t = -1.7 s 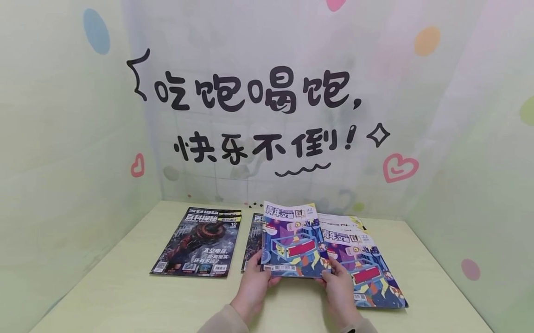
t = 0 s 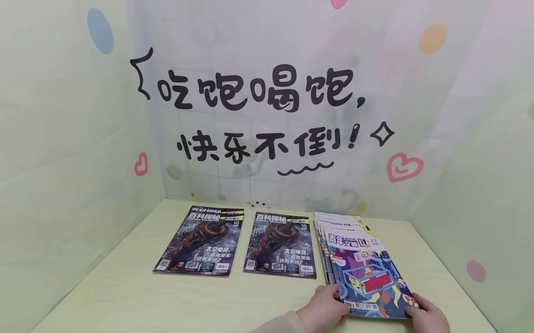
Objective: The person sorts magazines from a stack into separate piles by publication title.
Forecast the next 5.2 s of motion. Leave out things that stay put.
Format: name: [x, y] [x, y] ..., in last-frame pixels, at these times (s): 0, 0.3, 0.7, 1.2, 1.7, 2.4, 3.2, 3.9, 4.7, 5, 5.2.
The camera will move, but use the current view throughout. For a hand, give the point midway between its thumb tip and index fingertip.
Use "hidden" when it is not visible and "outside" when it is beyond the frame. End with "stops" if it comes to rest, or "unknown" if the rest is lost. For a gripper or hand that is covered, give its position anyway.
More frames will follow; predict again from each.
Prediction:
left hand: [340, 301] [330, 291] [303, 268] [260, 248] [247, 249] [247, 256] [244, 256] stops
right hand: [400, 300] [397, 286] [351, 258] [313, 251] [298, 257] [297, 263] [297, 263] [299, 263] [303, 263] stops

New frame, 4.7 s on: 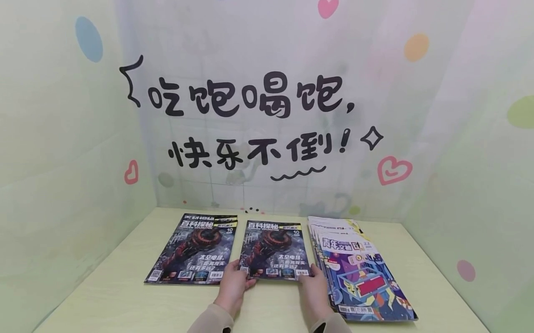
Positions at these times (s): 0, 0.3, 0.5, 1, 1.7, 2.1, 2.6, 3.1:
dark sci-fi cover magazine: [275, 250] [274, 250] [274, 250] [275, 249] [273, 246] [247, 249] [205, 252] [192, 262]
left hand: [233, 266] [233, 266] [234, 264] [234, 264] [229, 262] [201, 266] [156, 273] [143, 277]
right hand: [298, 268] [298, 270] [297, 271] [299, 272] [297, 270] [270, 270] [225, 271] [209, 283]

